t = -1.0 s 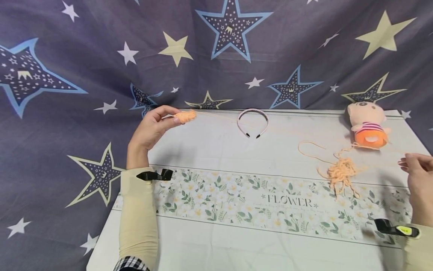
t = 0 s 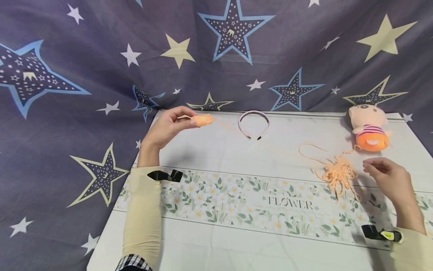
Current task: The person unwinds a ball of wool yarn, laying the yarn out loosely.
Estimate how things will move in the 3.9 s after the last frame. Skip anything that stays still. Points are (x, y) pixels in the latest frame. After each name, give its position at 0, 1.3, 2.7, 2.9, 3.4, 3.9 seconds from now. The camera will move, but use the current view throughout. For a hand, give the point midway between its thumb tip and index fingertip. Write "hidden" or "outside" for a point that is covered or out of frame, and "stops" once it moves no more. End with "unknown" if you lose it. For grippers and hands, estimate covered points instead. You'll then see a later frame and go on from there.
small ball of peach yarn: (202, 120) (219, 127) (204, 125) (202, 124) (197, 123) (197, 122)
left hand: (192, 120) (209, 125) (195, 124) (193, 124) (188, 123) (188, 122)
right hand: (359, 162) (230, 131) (348, 122) (366, 124) (403, 135) (396, 155)

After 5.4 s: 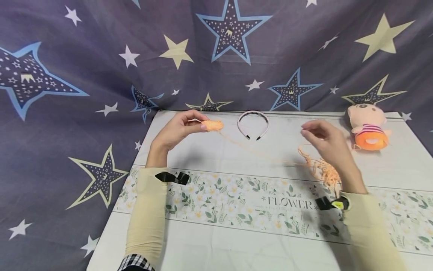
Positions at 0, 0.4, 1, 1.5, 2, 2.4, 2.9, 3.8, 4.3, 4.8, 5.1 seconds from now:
small ball of peach yarn: (212, 126) (217, 128) (220, 129) (216, 129) (211, 128) (207, 127) (202, 127) (195, 126) (198, 125) (208, 129) (210, 128)
left hand: (204, 125) (208, 127) (210, 128) (207, 128) (202, 127) (198, 126) (194, 126) (187, 125) (189, 125) (200, 127) (201, 127)
right hand: (297, 130) (247, 133) (224, 140) (243, 126) (277, 117) (306, 114) (351, 116) (418, 139) (385, 159) (354, 162) (348, 158)

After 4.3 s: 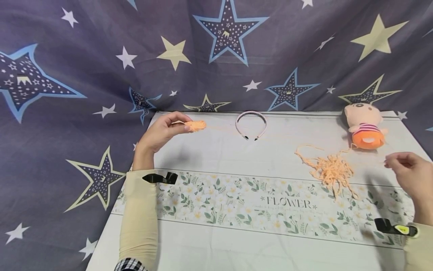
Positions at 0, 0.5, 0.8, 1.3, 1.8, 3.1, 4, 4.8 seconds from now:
small ball of peach yarn: (196, 126) (206, 130) (208, 129) (210, 129) (212, 129) (211, 127) (207, 130) (199, 124)
left hand: (187, 126) (198, 128) (199, 128) (201, 128) (203, 128) (202, 128) (198, 129) (190, 125)
right hand: (381, 158) (351, 161) (345, 157) (321, 142) (270, 131) (251, 121) (330, 114) (364, 120)

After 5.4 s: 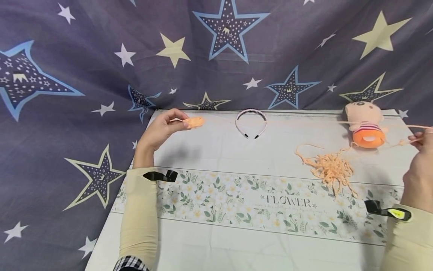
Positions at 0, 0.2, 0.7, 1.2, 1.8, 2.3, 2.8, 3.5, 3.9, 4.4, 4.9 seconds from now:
small ball of peach yarn: (194, 122) (194, 122) (196, 122) (203, 124) (208, 125) (211, 126) (212, 128) (205, 127) (202, 127) (200, 127) (199, 125)
left hand: (185, 123) (184, 123) (188, 123) (194, 124) (198, 124) (201, 125) (202, 126) (196, 126) (193, 126) (192, 127) (190, 125)
right hand: (416, 129) (411, 132) (362, 153) (341, 155) (313, 137) (257, 126) (222, 134) (274, 116) (326, 112) (372, 120) (393, 124)

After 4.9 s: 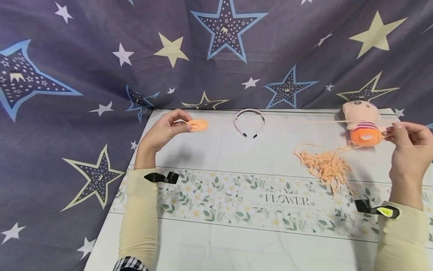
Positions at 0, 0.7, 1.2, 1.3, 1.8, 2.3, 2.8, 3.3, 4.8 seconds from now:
small ball of peach yarn: (198, 125) (192, 124) (195, 122) (196, 122) (198, 124) (201, 127) (207, 128) (211, 131) (201, 127)
left hand: (188, 125) (183, 123) (186, 123) (187, 123) (189, 122) (193, 122) (200, 124) (206, 127) (201, 127)
right hand: (390, 123) (415, 140) (376, 154) (367, 155) (353, 154) (346, 149) (291, 131) (228, 141) (304, 112)

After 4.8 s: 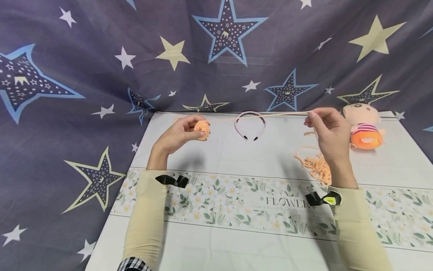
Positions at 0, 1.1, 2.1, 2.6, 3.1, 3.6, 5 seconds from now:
small ball of peach yarn: (202, 129) (196, 124) (190, 121) (192, 120) (189, 119) (192, 119) (205, 121)
left hand: (202, 129) (194, 123) (187, 122) (188, 120) (184, 116) (187, 117) (199, 121)
right hand: (304, 115) (356, 125) (403, 141) (405, 150) (407, 161) (381, 164) (245, 127)

